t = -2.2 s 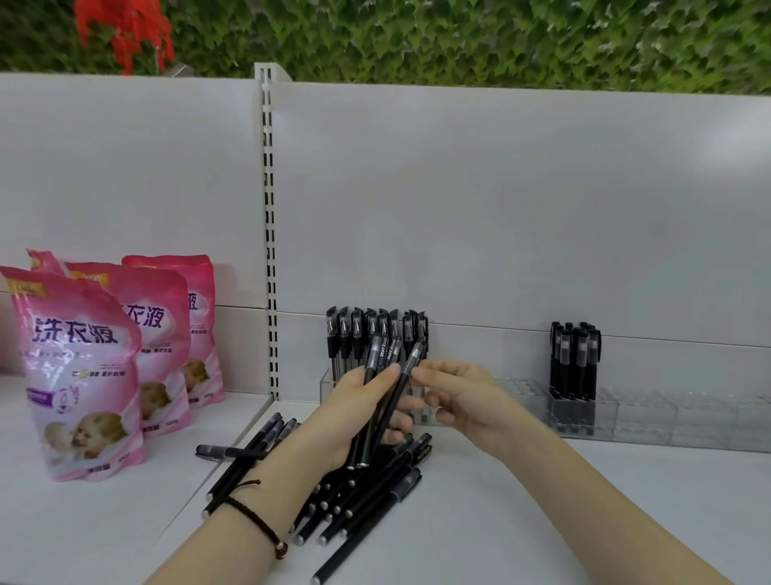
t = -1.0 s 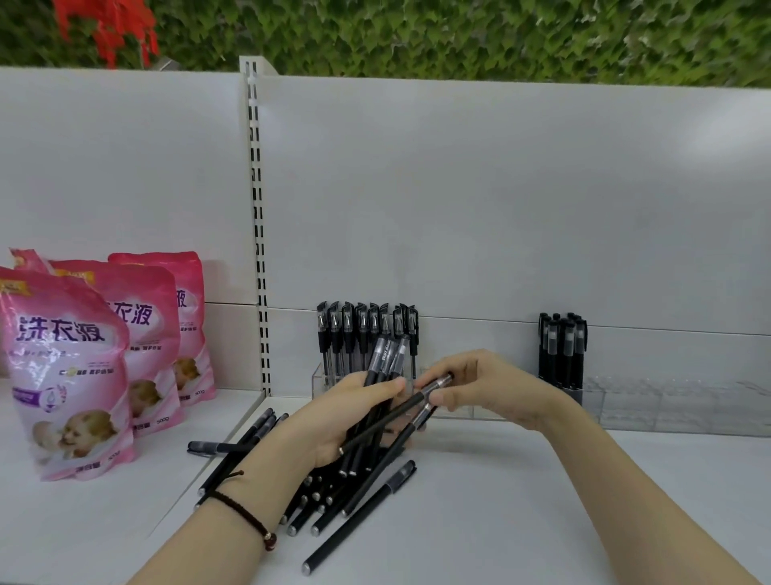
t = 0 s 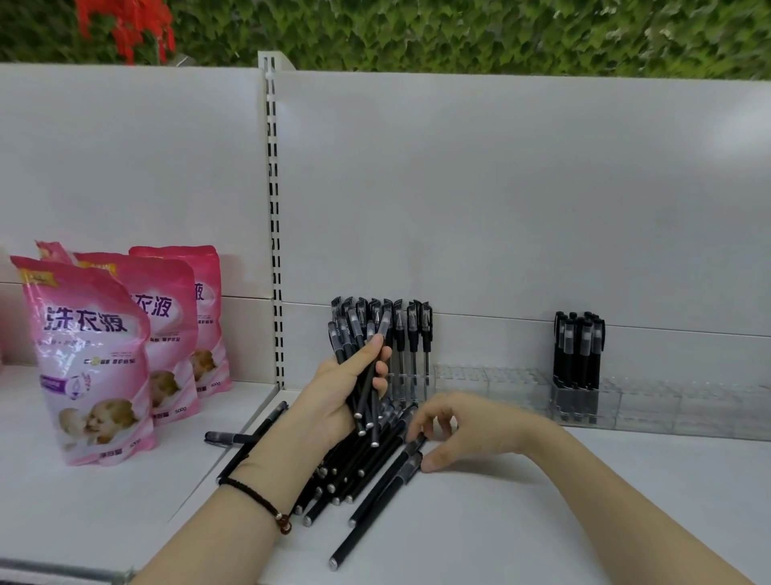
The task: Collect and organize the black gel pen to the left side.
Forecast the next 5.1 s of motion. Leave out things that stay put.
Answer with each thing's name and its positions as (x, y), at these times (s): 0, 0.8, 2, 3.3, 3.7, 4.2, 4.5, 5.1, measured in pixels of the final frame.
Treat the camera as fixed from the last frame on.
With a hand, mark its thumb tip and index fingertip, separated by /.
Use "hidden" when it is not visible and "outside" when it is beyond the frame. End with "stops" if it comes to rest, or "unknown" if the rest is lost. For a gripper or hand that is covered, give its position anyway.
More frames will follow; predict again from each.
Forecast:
bunch of black gel pens: (361, 368) (362, 380) (393, 382) (393, 350) (402, 360) (410, 391) (408, 372) (474, 371)
black gel pen: (376, 511) (406, 471) (429, 415) (431, 374) (455, 384) (430, 399) hidden hidden
left hand: (387, 337)/(393, 354) (389, 347)/(391, 357) (420, 342)/(438, 363) (437, 339)/(416, 323) (446, 355)/(426, 335) (440, 372)/(433, 366) (443, 371)/(429, 356) (512, 367)/(495, 361)
right hand: (417, 466)/(403, 440) (438, 450)/(422, 434) (429, 347)/(432, 333) (430, 357)/(445, 351) (449, 366)/(461, 359) (435, 366)/(442, 371) (452, 350)/(454, 367) (514, 366)/(508, 373)

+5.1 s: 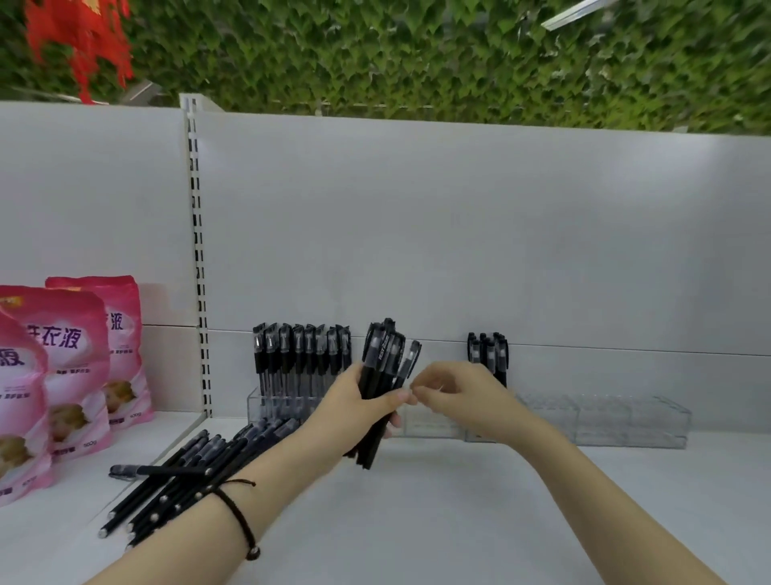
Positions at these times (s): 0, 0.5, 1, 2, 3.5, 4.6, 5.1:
bunch of black gel pens: (381, 392) (489, 362) (470, 374) (479, 386) (488, 393) (466, 382) (482, 392)
black gel pen: hidden (516, 361) (532, 347) (522, 375) hidden hidden hidden
black gel pen: hidden hidden hidden hidden (515, 396) (520, 383) (527, 384)
left hand: (413, 387)/(402, 381) (519, 349)/(511, 349) (496, 365)/(493, 359) (503, 372)/(495, 370) (513, 376)/(509, 373) (484, 357)/(482, 370) (502, 368)/(505, 376)
right hand: (418, 385)/(413, 392) (516, 336)/(510, 341) (529, 328)/(532, 326) (526, 342)/(525, 355) (514, 353)/(511, 365) (516, 375)/(528, 387) (547, 332)/(538, 339)

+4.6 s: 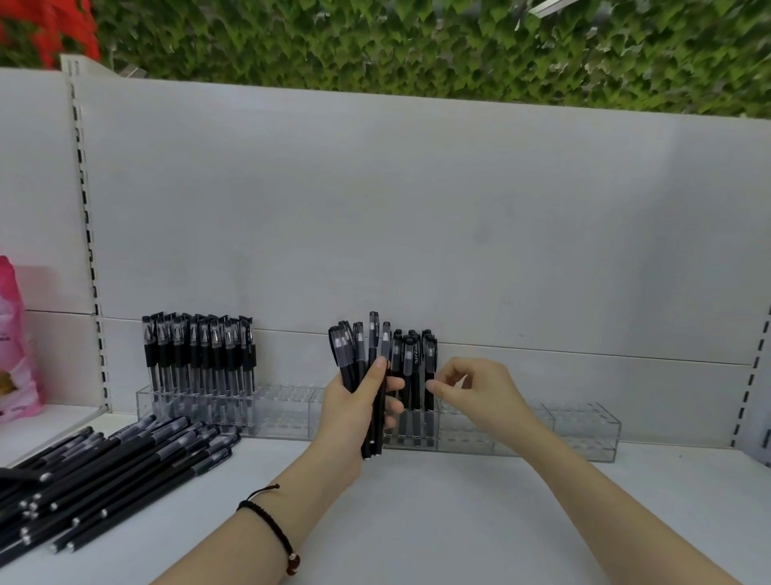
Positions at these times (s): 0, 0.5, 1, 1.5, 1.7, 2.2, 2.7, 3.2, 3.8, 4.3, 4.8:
bunch of black gel pens: (365, 384) (380, 395) (379, 394) (382, 397) (387, 396) (380, 400) (382, 400) (389, 405) (387, 409) (390, 402) (396, 412)
black gel pen: hidden (439, 364) (458, 364) (445, 379) (447, 379) (447, 379) hidden hidden hidden hidden hidden
black gel pen: hidden hidden hidden hidden hidden (469, 342) (446, 384) (445, 384) (444, 384) (444, 384) hidden
black gel pen: hidden hidden hidden hidden hidden hidden hidden (423, 385) (468, 357) (451, 385) hidden
left hand: (384, 356)/(389, 371) (403, 369)/(410, 378) (399, 369)/(400, 386) (399, 367)/(407, 386) (407, 369)/(415, 382) (398, 368)/(408, 395) (398, 373)/(400, 382) (411, 373)/(421, 381) (397, 390)/(400, 398) (400, 371)/(407, 376) (422, 385)/(426, 396)
right hand: (428, 378)/(439, 391) (456, 330)/(448, 338) (462, 337)/(460, 340) (446, 348)/(452, 339) (450, 336)/(447, 343) (483, 317)/(481, 316) (445, 360)/(451, 368) (440, 339)/(434, 354) (477, 323)/(473, 332) (448, 354)/(448, 363) (435, 364)/(435, 370)

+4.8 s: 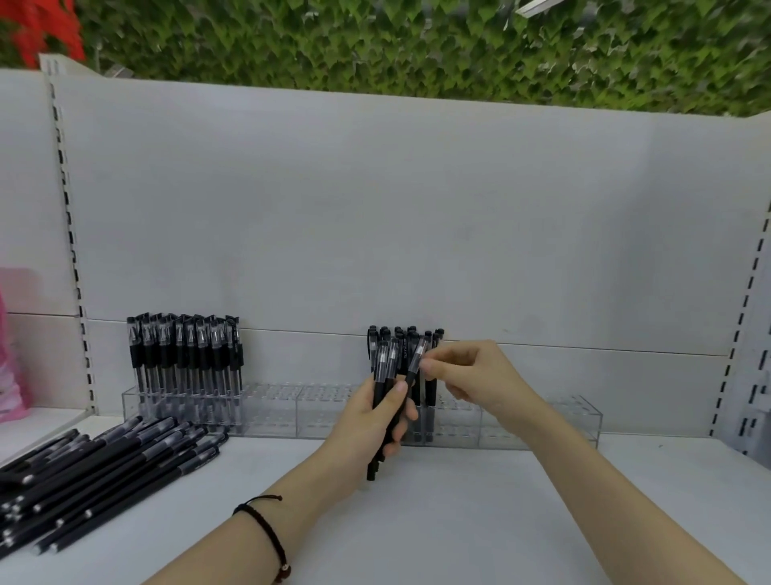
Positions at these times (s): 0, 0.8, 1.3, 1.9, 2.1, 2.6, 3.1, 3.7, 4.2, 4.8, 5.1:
bunch of black gel pens: (382, 408) (375, 410) (379, 408) (389, 399) (403, 411) hidden hidden hidden hidden hidden hidden
black gel pen: (404, 392) (471, 344) (455, 359) (442, 379) (442, 379) (442, 379) (442, 379) hidden hidden hidden hidden
black gel pen: hidden hidden hidden hidden (421, 391) (478, 342) (455, 365) (446, 373) (448, 373) (451, 373) hidden
black gel pen: hidden hidden hidden hidden hidden (390, 385) (392, 382) (395, 390) (412, 394) (465, 352) (449, 384)
left hand: (406, 380)/(411, 391) (387, 373)/(398, 394) (388, 386)/(386, 389) (391, 390)/(397, 388) (416, 396)/(422, 397) (397, 384)/(408, 380) (394, 377)/(408, 374) (391, 387)/(406, 392) (412, 397)/(418, 392) (413, 408)/(399, 411) (399, 421)/(384, 424)
right hand: (420, 360)/(419, 365) (484, 318)/(488, 318) (460, 332)/(462, 333) (452, 353)/(457, 355) (428, 347)/(433, 366) (490, 305)/(491, 327) (456, 327)/(455, 340) (453, 333)/(441, 319) (416, 348)/(417, 358) (471, 317)/(471, 319) (445, 352)/(448, 366)

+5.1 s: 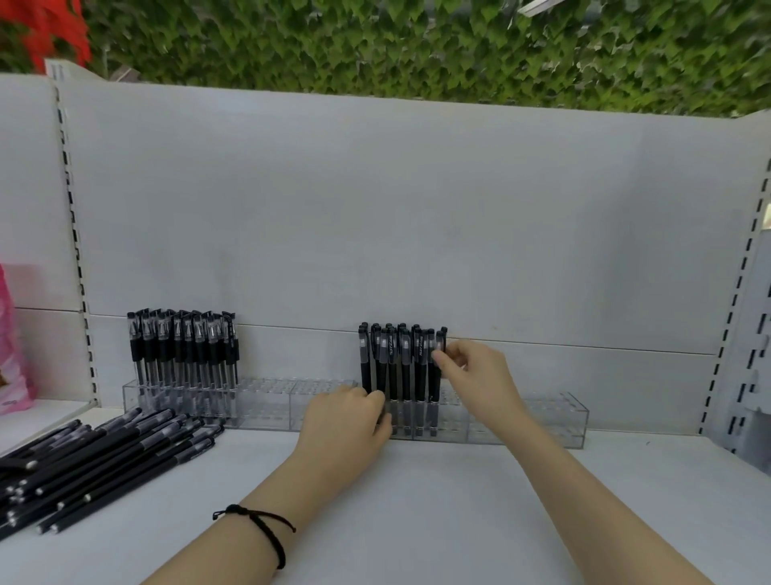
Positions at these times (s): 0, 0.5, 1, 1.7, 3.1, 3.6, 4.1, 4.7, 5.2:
bunch of black gel pens: hidden hidden hidden (133, 444) (159, 376) (128, 376) (113, 375) (116, 378) (127, 408)
few black gel pens: hidden hidden hidden hidden hidden hidden (208, 473) (213, 469) (172, 405)
left hand: (389, 415)/(374, 418) (288, 413)/(281, 409) (126, 406)/(115, 399) (144, 371)/(152, 396) (170, 363)/(184, 375) (143, 345)/(159, 359) (128, 344)/(138, 356) (135, 353)/(144, 367) (152, 372)/(156, 392)
right hand: (434, 348)/(437, 362) (348, 411)/(360, 398) (163, 435)/(194, 423) (160, 386)/(158, 395) (185, 367)/(187, 368) (153, 420)/(182, 431) (164, 463)/(204, 442) (192, 452)/(204, 428) (156, 373)/(158, 382)

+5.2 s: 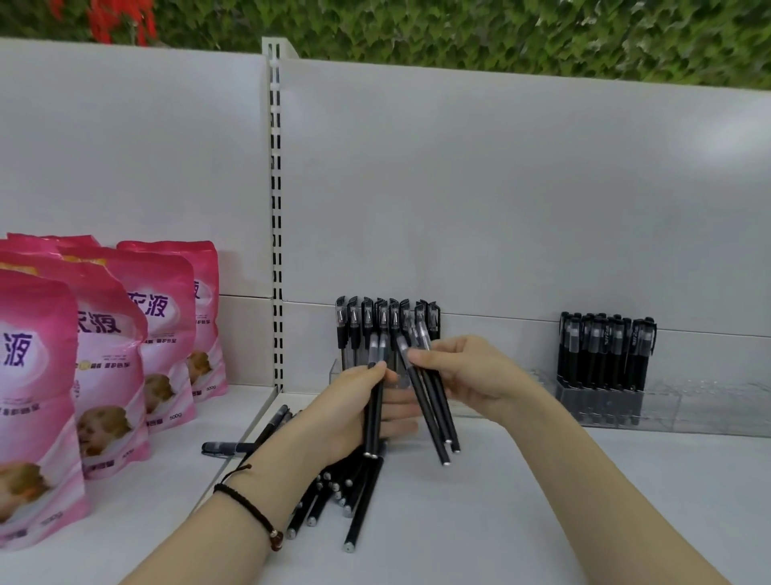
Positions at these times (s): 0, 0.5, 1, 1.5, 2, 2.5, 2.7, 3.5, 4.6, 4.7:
bunch of black gel pens: (375, 396) (374, 377) (321, 347) (341, 357) (350, 383) (377, 381) (379, 383) (330, 363) (369, 391) (369, 390)
few black gel pens: (430, 393) (383, 373) hidden hidden hidden hidden hidden hidden hidden hidden
few black gel pens: hidden hidden (364, 449) (410, 449) (412, 384) (413, 372) (407, 374) hidden hidden hidden
black gel pen: hidden hidden hidden (432, 483) (432, 483) (432, 483) (432, 483) (424, 485) (402, 367) (400, 366)
left hand: (388, 360)/(403, 380) (387, 334)/(398, 364) (326, 309)/(330, 338) (356, 326)/(359, 345) (366, 347)/(374, 356) (393, 347)/(403, 353) (392, 347)/(402, 350) (347, 333)/(354, 343) (398, 364)/(408, 368) (402, 364)/(409, 367)
right hand: (403, 361)/(411, 371) (394, 332)/(397, 356) (351, 424)/(390, 431) (379, 431)/(395, 420) (391, 365)/(395, 354) (394, 356)/(388, 352) (396, 346)/(385, 345) (383, 450)/(408, 447) (394, 358)/(398, 369) (392, 350)/(397, 361)

